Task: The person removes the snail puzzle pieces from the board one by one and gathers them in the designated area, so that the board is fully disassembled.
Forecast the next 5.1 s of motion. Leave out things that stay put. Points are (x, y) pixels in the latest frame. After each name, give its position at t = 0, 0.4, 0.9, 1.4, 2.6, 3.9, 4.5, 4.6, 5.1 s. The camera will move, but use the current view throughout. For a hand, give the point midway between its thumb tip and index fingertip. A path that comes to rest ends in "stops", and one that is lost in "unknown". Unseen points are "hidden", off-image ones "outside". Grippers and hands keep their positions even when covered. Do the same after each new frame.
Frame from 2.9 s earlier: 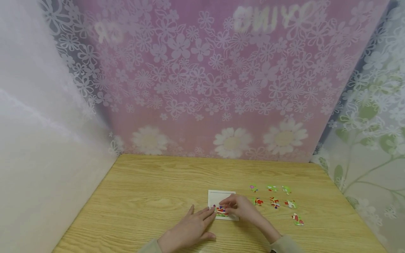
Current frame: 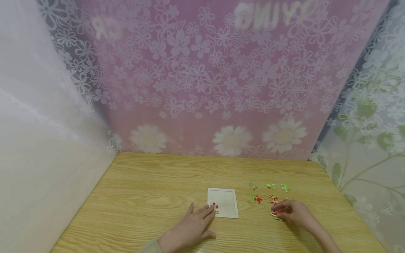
green puzzle piece with purple and red spots: (215, 208) (215, 208) (215, 208) (215, 208) (215, 208) (214, 208) (215, 206) (216, 206) (233, 200)
right hand: (278, 212) (278, 209) (273, 196) (259, 190) (222, 195) (218, 202) (218, 202) (219, 201) (235, 195)

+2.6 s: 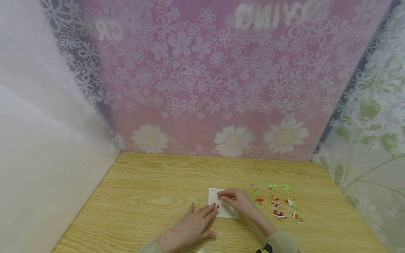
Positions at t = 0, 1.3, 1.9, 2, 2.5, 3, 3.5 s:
green puzzle piece with purple and red spots: (216, 208) (215, 208) (215, 207) (217, 206) (233, 201) (256, 200) (259, 211)
right hand: (223, 195) (218, 202) (219, 203) (220, 201) (236, 195) (258, 195) (261, 208)

